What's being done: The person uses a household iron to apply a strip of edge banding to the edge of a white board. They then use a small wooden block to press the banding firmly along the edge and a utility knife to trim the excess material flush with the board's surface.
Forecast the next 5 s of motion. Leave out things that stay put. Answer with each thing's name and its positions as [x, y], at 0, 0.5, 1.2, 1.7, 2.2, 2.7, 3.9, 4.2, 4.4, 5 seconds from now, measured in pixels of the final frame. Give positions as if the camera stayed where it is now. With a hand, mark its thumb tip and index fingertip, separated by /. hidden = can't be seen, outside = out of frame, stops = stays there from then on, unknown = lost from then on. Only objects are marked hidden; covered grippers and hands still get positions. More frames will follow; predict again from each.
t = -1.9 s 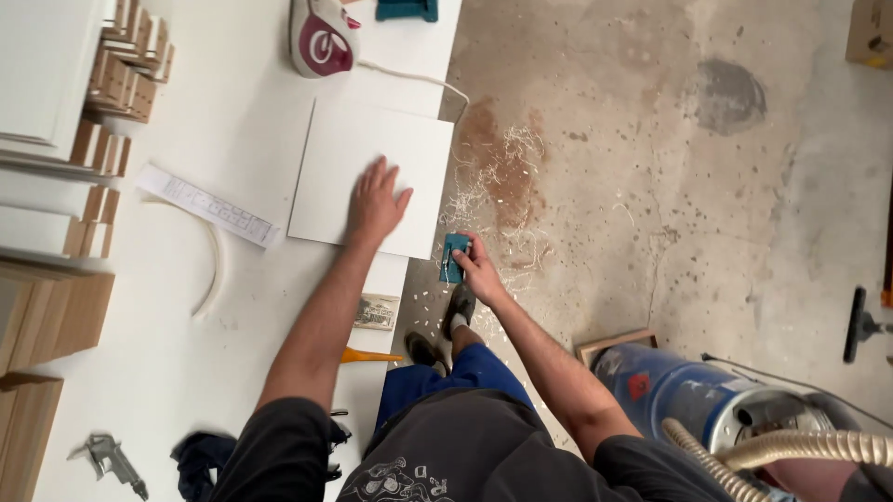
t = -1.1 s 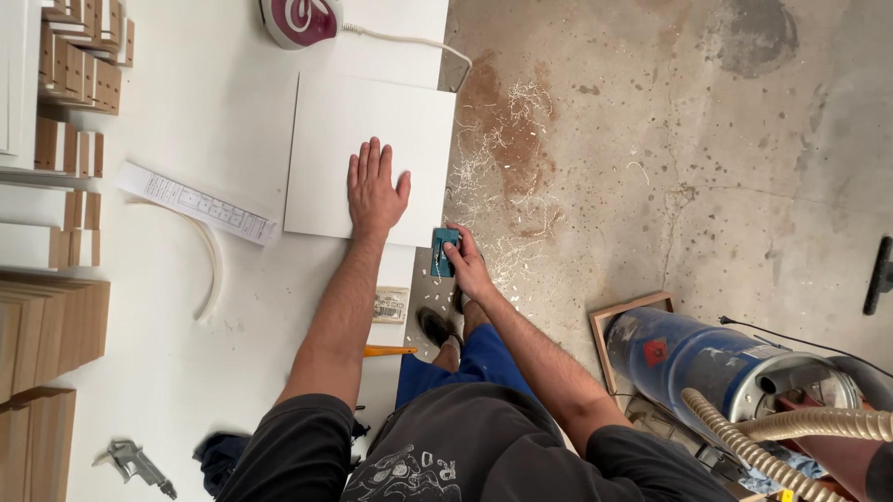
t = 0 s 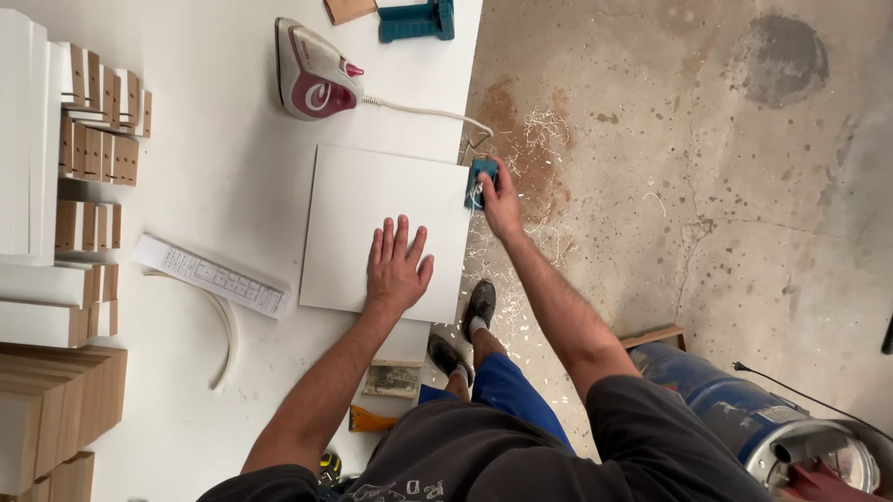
teal edge trimmer: [480, 183] [545, 154] [437, 362] [278, 384] stops
worn sandpaper piece: [392, 379] [392, 379] [392, 379] [383, 382] [380, 368] [390, 290] [405, 282] [445, 358] [456, 403] [472, 386]
small wooden block: [350, 8] [350, 8] [350, 8] [350, 8] [350, 8] [350, 8] [437, 308] [464, 371] [476, 408] [484, 391]
left hand: [432, 256]/[427, 228] [430, 252]/[427, 225] [454, 345]/[439, 321] [287, 366]/[261, 369] [330, 375]/[308, 362] [379, 287]/[376, 281] [399, 280]/[392, 273] [440, 380]/[448, 354] [465, 420]/[469, 388] [477, 390]/[474, 371]
right hand: [479, 178]/[489, 156] [554, 141]/[558, 138] [454, 393]/[452, 357] [393, 401]/[393, 376] [401, 373]/[390, 359] [419, 105]/[416, 101] [441, 328]/[438, 303] [458, 391]/[469, 373] [471, 429]/[478, 416] [470, 437]/[491, 393]

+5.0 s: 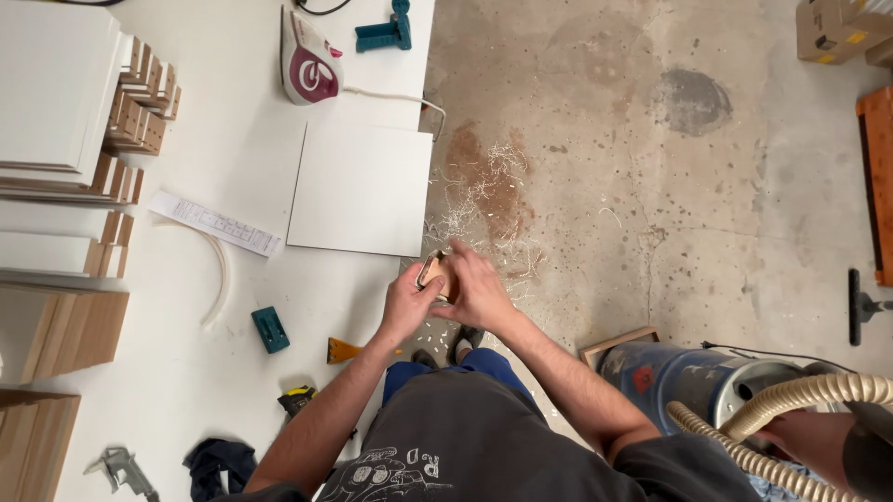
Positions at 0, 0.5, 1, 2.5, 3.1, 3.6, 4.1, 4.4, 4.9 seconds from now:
worn sandpaper piece: [430, 272] [460, 242] [436, 239] [425, 179] [426, 130] [424, 149] [415, 250] [413, 244] [413, 237]
small wooden block: [440, 276] [437, 251] [435, 232] [429, 177] [430, 128] [429, 145] [420, 247] [418, 242] [419, 234]
left hand: [434, 277]/[432, 267] [415, 220]/[394, 205] [407, 171]/[389, 148] [409, 177]/[395, 151] [406, 174]/[396, 152] [401, 171]/[395, 152] stops
right hand: [430, 311]/[442, 262] [465, 235]/[461, 230] [435, 254]/[442, 235] [423, 187]/[427, 169] [421, 153]/[422, 137] [424, 170]/[426, 154] [415, 252]/[414, 237] [418, 249]/[416, 235] [418, 241]/[416, 228]

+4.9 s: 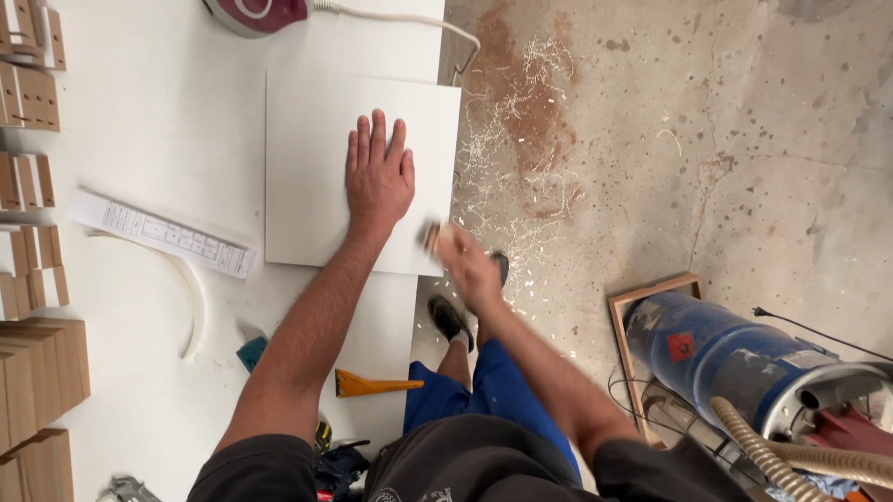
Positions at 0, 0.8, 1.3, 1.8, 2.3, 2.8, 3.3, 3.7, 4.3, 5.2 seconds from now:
worn sandpaper piece: [433, 238] [394, 319] stops
small wooden block: [441, 238] [390, 328] stops
yellow scraper: [370, 383] [370, 383] [385, 364] [426, 307] [429, 296] [448, 198] [489, 97] [529, 197] [583, 271] [380, 384]
left hand: [410, 149]/[403, 122] [407, 155]/[400, 124] [408, 155]/[401, 124] [407, 155]/[400, 123] [406, 155]/[400, 124] [404, 153]/[401, 126] [405, 153]/[404, 127] [422, 162]/[420, 151] [622, 242]/[609, 237] [436, 166]/[418, 142]
right hand: [440, 252]/[438, 238] [370, 383]/[374, 352] [400, 376]/[401, 362] [424, 308]/[413, 308] [429, 295]/[422, 299] [450, 197]/[441, 200] [491, 102]/[477, 104] [531, 204]/[523, 191] [583, 282]/[572, 270] [393, 389]/[394, 377]

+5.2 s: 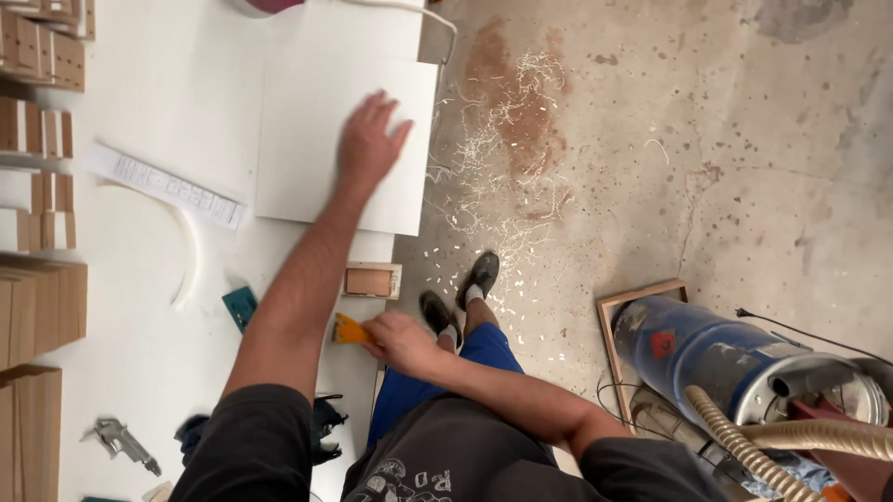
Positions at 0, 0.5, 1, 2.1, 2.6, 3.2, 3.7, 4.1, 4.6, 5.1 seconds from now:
worn sandpaper piece: [374, 278] [356, 270] [455, 222] [429, 88] [433, 61] [433, 53] [424, 92] [410, 198] [415, 175] [432, 54]
small wooden block: [368, 282] [354, 278] hidden [434, 84] [439, 56] [438, 49] [430, 89] [417, 195] [421, 173] [438, 50]
left hand: [412, 127]/[397, 105] [380, 130]/[361, 96] [381, 127]/[363, 95] [389, 119]/[373, 83] stops
right hand: [366, 336]/[367, 324] [363, 291]/[355, 272] [462, 223]/[460, 204] [425, 128]/[424, 112] [428, 88]/[431, 64] [428, 81]/[430, 62] [432, 105]/[431, 81] [413, 205]/[414, 186] [414, 198]/[412, 186] [424, 84]/[425, 66]

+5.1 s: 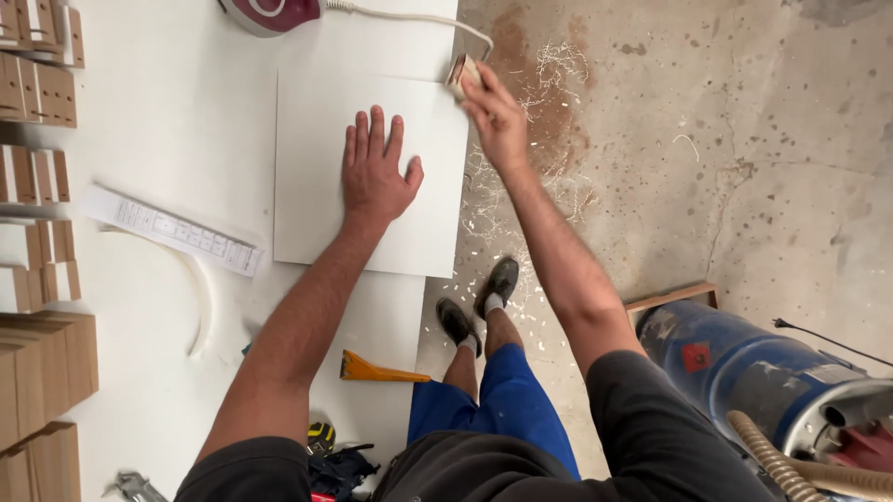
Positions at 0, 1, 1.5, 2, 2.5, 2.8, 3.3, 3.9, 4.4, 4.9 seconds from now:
worn sandpaper piece: [460, 77] [431, 275] [427, 266] [428, 236] [430, 305] [444, 252] [443, 257] [449, 157] [394, 327] [399, 312]
small wooden block: [469, 75] [440, 275] [436, 266] [436, 236] [438, 305] [453, 249] [451, 255] [456, 157] [401, 329] [395, 320]
left hand: [412, 156]/[397, 118] [400, 151]/[393, 116] [397, 152]/[390, 116] [395, 150]/[389, 117] [394, 151]/[388, 117] [394, 151]/[387, 116] [396, 151]/[389, 117] [395, 151]/[388, 115] [389, 150]/[386, 118] [378, 149]/[381, 125]
right hand: [454, 114]/[456, 97] [442, 263]/[448, 239] [437, 263]/[429, 254] [435, 240]/[428, 228] [442, 320]/[439, 307] [447, 264]/[456, 241] [447, 262]/[456, 240] [457, 171]/[460, 150] [399, 346]/[394, 335] [398, 265]/[380, 206]

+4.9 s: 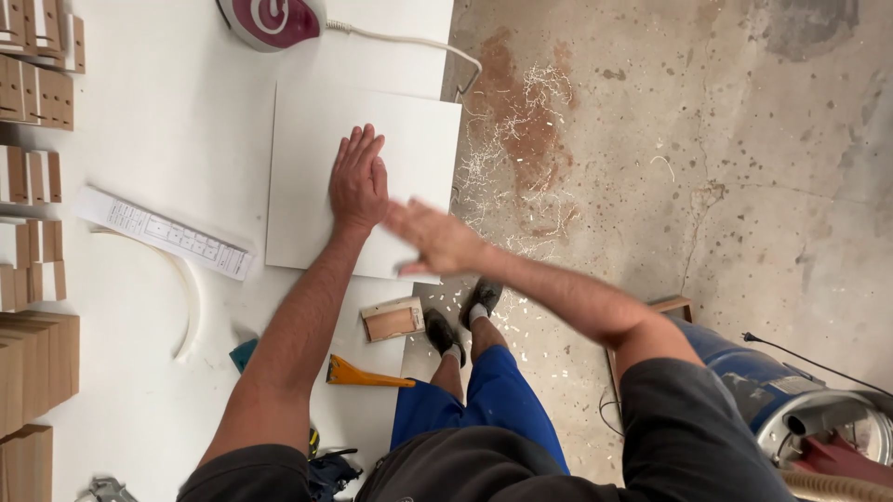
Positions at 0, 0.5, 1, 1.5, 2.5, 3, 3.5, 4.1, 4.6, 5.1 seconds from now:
worn sandpaper piece: [393, 315] [393, 315] [393, 315] [393, 315] [393, 315] [373, 320] [461, 284] [444, 267] [482, 270] [478, 281]
small wooden block: [389, 323] [389, 323] [389, 323] [389, 323] [389, 323] [375, 328] [410, 301] [453, 268] [486, 274] [484, 288]
left hand: [378, 158]/[382, 135] [380, 159]/[384, 138] [380, 159]/[381, 137] [380, 162]/[379, 139] [382, 161]/[381, 140] [378, 160]/[380, 138] [382, 158]/[382, 136] [379, 158]/[379, 135] [495, 288]/[481, 269] [485, 287]/[485, 295]
right hand: [394, 269]/[379, 212] [406, 197]/[402, 144] [464, 268]/[460, 261] [430, 123]/[443, 120] [443, 222]/[445, 219] [389, 348]/[384, 325] [476, 283]/[466, 259] [440, 280]/[453, 261] [482, 293]/[502, 272] [476, 304]/[498, 275]

